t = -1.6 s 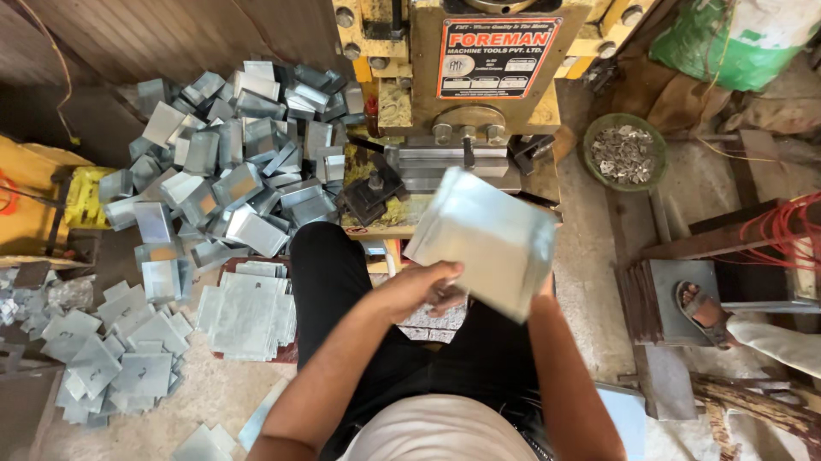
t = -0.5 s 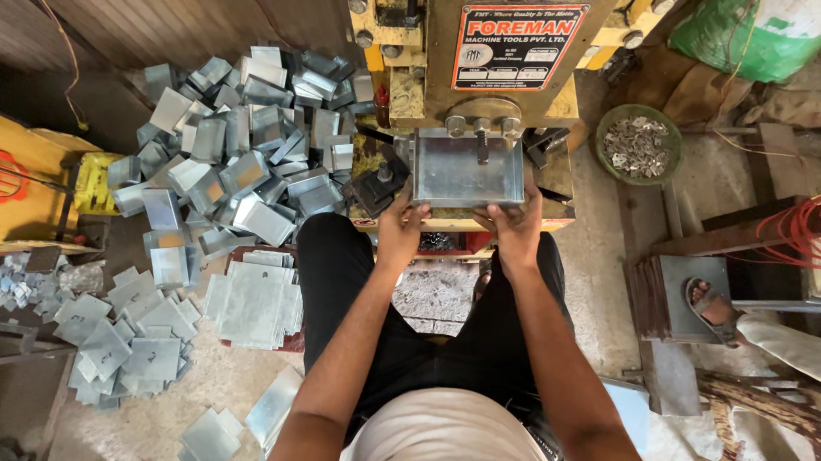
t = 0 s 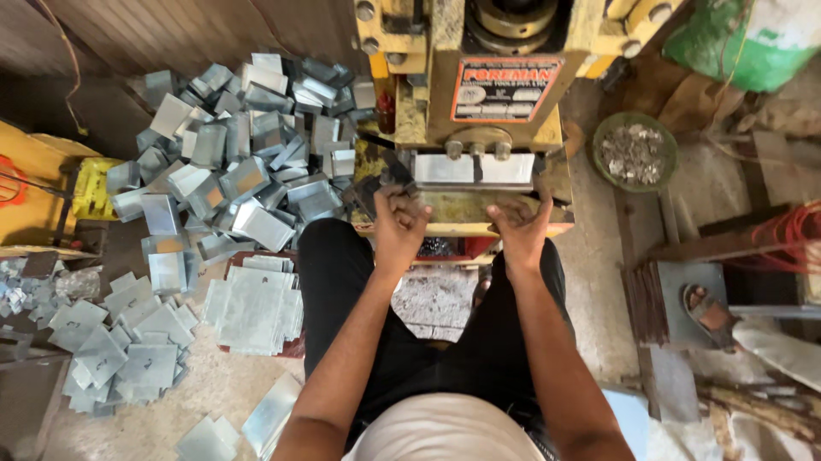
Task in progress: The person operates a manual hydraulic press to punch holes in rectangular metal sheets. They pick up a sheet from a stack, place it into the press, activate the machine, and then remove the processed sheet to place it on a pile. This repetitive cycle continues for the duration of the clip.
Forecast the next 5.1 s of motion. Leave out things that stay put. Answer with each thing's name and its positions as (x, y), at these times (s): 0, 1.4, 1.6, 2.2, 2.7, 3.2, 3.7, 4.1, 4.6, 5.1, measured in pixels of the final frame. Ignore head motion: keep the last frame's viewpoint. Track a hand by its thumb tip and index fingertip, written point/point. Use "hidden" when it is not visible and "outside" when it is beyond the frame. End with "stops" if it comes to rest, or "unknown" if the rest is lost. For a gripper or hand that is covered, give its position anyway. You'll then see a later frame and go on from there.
notched galvanized metal sheet with black mark: (254, 309) (254, 309) (254, 309) (256, 303) (252, 300) (230, 225) (445, 245) (469, 208) (470, 196) (473, 191)
left hand: (430, 209)/(402, 188) (276, 270)/(249, 261) (304, 297)/(288, 279) (254, 324)/(234, 335) (238, 321)/(252, 328) (195, 275)/(205, 265) (396, 250)/(407, 251) (425, 243)/(428, 236) (421, 230)/(425, 214) (404, 214)/(428, 221)
right hand: (492, 211)/(535, 184) (401, 285)/(390, 279) (418, 281)/(409, 274) (419, 278)/(410, 273) (423, 278)/(415, 272) (425, 279)/(415, 271) (489, 279)/(480, 262) (513, 237)/(505, 221) (517, 234)/(528, 204) (544, 219)/(530, 200)

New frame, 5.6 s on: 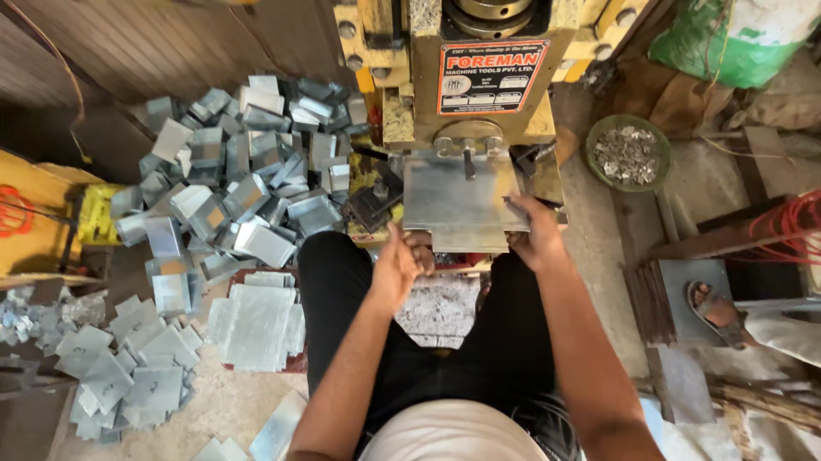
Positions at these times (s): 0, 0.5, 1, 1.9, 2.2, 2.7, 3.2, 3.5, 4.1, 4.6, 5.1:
notched galvanized metal sheet with black mark: (462, 199) (466, 202) (468, 205) (465, 200) (469, 199) (488, 183) (470, 195) (463, 198) (462, 193) (460, 183) (471, 230)
left hand: (388, 224)/(421, 227) (451, 254)/(440, 221) (436, 246)/(434, 225) (418, 244)/(426, 231) (410, 235)/(429, 239) (389, 228)/(426, 223) (425, 236)/(430, 222) (419, 233)/(419, 218) (442, 267)/(456, 266) (466, 206)/(474, 223) (369, 209)/(422, 210)
right hand: (515, 196)/(503, 193) (494, 311)/(477, 311) (537, 250)/(527, 232) (521, 247)/(529, 220) (537, 229)/(529, 213) (567, 200)/(532, 199) (489, 243)/(477, 239) (473, 240)/(457, 250) (474, 236)/(464, 241) (516, 229)/(479, 236) (524, 219)/(537, 193)

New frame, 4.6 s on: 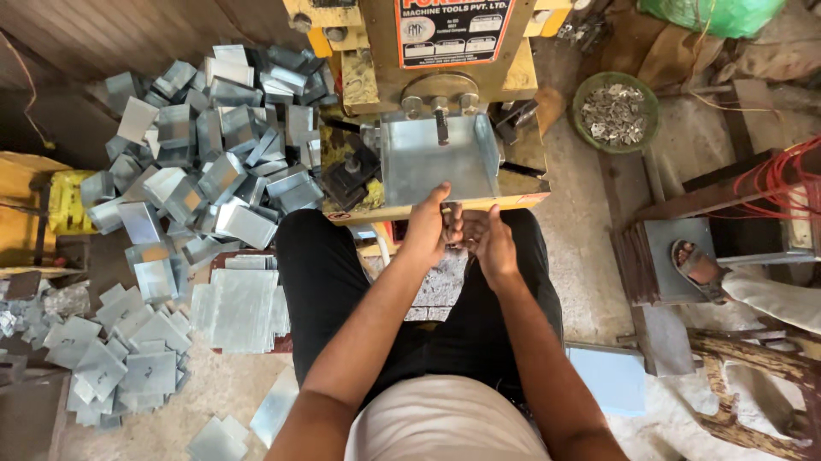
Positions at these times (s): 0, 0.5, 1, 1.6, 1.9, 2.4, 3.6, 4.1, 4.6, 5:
notched galvanized metal sheet with black mark: (439, 159) (451, 208) (455, 156) (453, 143) (448, 152) (453, 186) hidden hidden hidden hidden
notched galvanized metal sheet: (241, 310) (241, 310) (241, 310) (241, 310) (241, 310) (241, 310) (241, 310) (241, 310) (217, 298) (287, 206)
left hand: (445, 183)/(454, 200) (341, 190)/(399, 189) (416, 194)/(400, 165) (396, 178)/(383, 181) (406, 202)/(385, 173) (393, 208)/(370, 193) (282, 292)/(261, 271) (248, 294)/(226, 297) (193, 312)/(198, 309) (248, 252)/(260, 243)
right hand: (498, 205)/(461, 213) (504, 195)/(518, 167) (477, 193)/(507, 154) (474, 185)/(513, 151) (485, 193)/(507, 152) (499, 198)/(510, 175) (388, 269)/(381, 259) (389, 265)/(384, 260) (403, 257)/(395, 255) (437, 256)/(430, 236)

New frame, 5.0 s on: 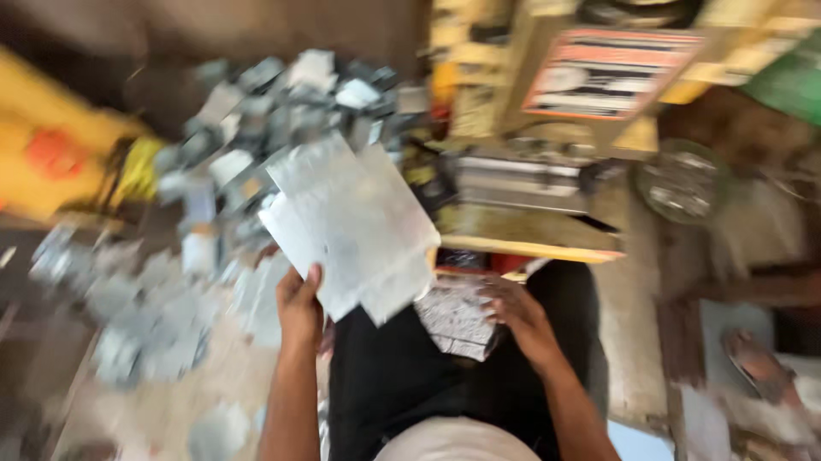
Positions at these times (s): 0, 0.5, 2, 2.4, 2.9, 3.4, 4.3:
notched galvanized metal sheet: (349, 228) (508, 226) (518, 228) (506, 227) (509, 223) (509, 217) (502, 214)
left hand: (314, 268)/(325, 260) (461, 248)/(467, 252) (483, 277)/(499, 257) (468, 240)/(468, 233) (470, 257)/(473, 239) (447, 235)/(472, 250) (470, 248)/(472, 235)
right hand: (496, 303)/(489, 281) (562, 274)/(554, 261) (541, 309)/(521, 287) (594, 269)/(595, 253) (575, 261)/(576, 239) (601, 245)/(575, 234) (515, 270)/(495, 271)

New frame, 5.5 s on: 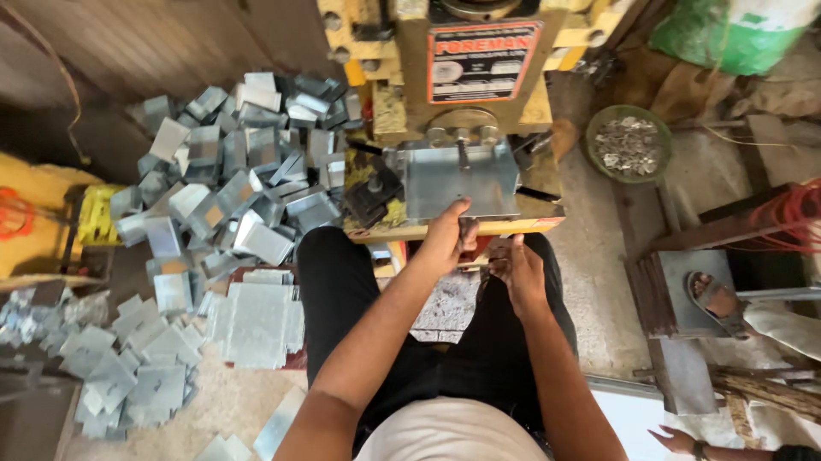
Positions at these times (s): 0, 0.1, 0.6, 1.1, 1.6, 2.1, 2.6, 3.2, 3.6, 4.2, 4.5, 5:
notched galvanized metal sheet: (460, 182) (458, 181) (489, 220) (454, 183) (460, 178) (431, 177) (372, 247) hidden hidden hidden hidden hidden
notched galvanized metal sheet: (255, 324) (255, 324) (255, 324) (255, 324) (255, 324) (255, 324) (255, 324) (255, 324) (255, 324) (123, 381) (17, 372) (322, 261)
left hand: (466, 195)/(476, 219) (467, 204)/(474, 230) (388, 225)/(435, 223) (413, 222)/(404, 200) (422, 209)/(393, 198) (418, 222)/(375, 180) (314, 280)/(328, 291) (284, 278)/(273, 274) (299, 321)/(296, 311) (237, 360)/(241, 368) (202, 333)/(211, 335) (336, 271)/(348, 269)
right hand: (520, 238)/(495, 245) (531, 238)/(499, 244) (539, 221)/(545, 209) (478, 219)/(503, 180) (485, 214)/(516, 183) (484, 226)/(485, 178) (422, 252)/(436, 224) (356, 312)/(348, 298) (358, 309)/(348, 300) (368, 301)/(361, 298) (386, 298)/(378, 296) (453, 295)/(446, 268)

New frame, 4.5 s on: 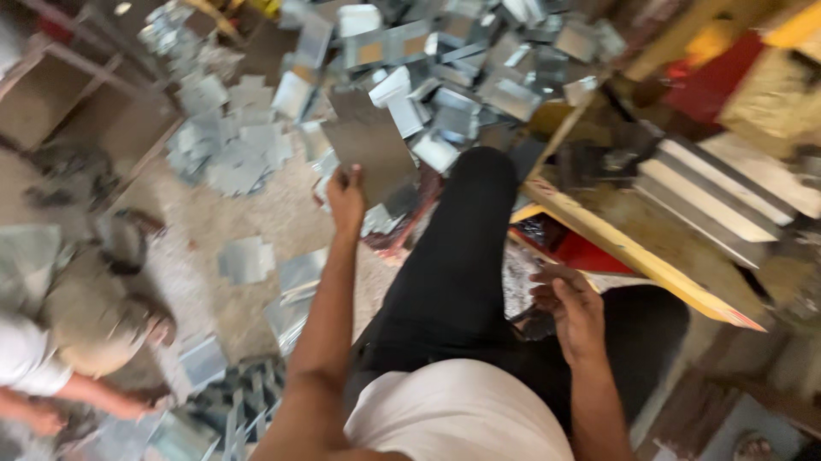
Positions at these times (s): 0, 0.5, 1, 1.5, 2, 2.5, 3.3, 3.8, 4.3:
notched galvanized metal sheet: (369, 147) (758, 288) outside outside (786, 254) outside outside outside (774, 260)
left hand: (357, 167)/(359, 173) (543, 221)/(548, 225) (608, 254)/(610, 261) (614, 227)/(621, 249) (621, 219)/(648, 246) (652, 267)/(668, 250) (628, 252)/(641, 230) (619, 215)/(628, 245) (638, 229)/(654, 253)
right hand: (560, 281)/(549, 270) (657, 347)/(657, 309) (734, 342)/(749, 312) (790, 338)/(765, 301) outside/(782, 286) (643, 413)/(626, 373) (748, 339)/(759, 314) (809, 349)/(783, 313) (791, 301)/(774, 293)

